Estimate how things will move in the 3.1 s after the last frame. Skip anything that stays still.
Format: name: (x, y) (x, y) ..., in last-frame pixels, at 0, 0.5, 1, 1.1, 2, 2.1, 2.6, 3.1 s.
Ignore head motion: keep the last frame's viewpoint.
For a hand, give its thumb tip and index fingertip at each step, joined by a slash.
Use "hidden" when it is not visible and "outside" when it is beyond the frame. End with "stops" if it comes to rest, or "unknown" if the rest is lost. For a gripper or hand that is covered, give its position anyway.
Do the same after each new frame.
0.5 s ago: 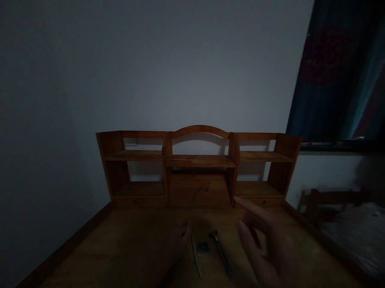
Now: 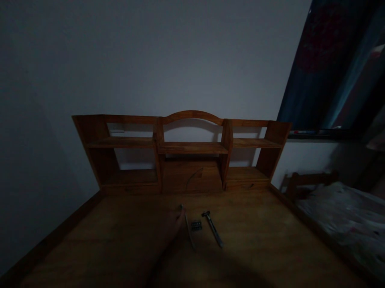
metal cable stripping tool: (213, 229) (213, 229) (208, 221) (208, 220) (208, 216) (207, 214) (216, 213) (207, 217)
left hand: (185, 208)/(180, 225) (186, 209)/(181, 225) (189, 209)/(184, 227) (189, 210)/(184, 228) (189, 210)/(185, 228) (189, 211)/(185, 228) (191, 214)/(188, 225) (197, 212)/(201, 215)

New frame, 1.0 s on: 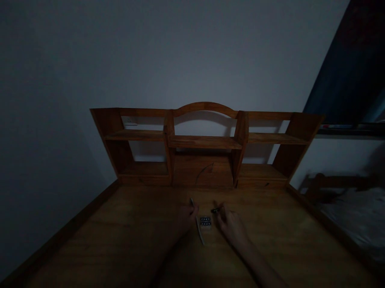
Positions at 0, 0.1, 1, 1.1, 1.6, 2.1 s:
metal cable stripping tool: (218, 218) (219, 216) (219, 213) (217, 211) (228, 211) (218, 214)
left hand: (199, 204)/(193, 221) (199, 204)/(194, 221) (200, 205)/(195, 222) (199, 205)/(195, 222) (201, 208)/(198, 218) (207, 208)/(211, 211)
right hand: (220, 214)/(218, 207) (220, 213)/(220, 207) (215, 214)/(213, 213) (219, 209)/(214, 219) (230, 203)/(225, 212) (215, 214)/(212, 221)

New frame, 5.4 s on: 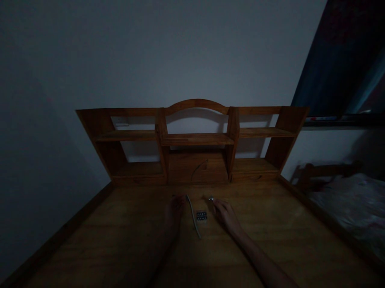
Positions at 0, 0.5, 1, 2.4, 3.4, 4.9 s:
metal cable stripping tool: (214, 203) (215, 201) (215, 203) (215, 203) (215, 200) (227, 203)
short white cable: (194, 217) (194, 217) (194, 220) (195, 199) (198, 202) (202, 202)
right hand: (216, 200)/(214, 211) (218, 200)/(216, 211) (217, 200)/(216, 211) (216, 200)/(214, 211) (218, 199)/(214, 208) (223, 195)/(222, 201)

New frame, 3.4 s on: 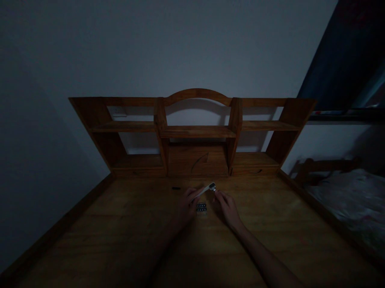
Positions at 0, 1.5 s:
metal cable stripping tool: (215, 193) (226, 195)
right hand: (218, 192)/(214, 200) (223, 188)/(222, 194)

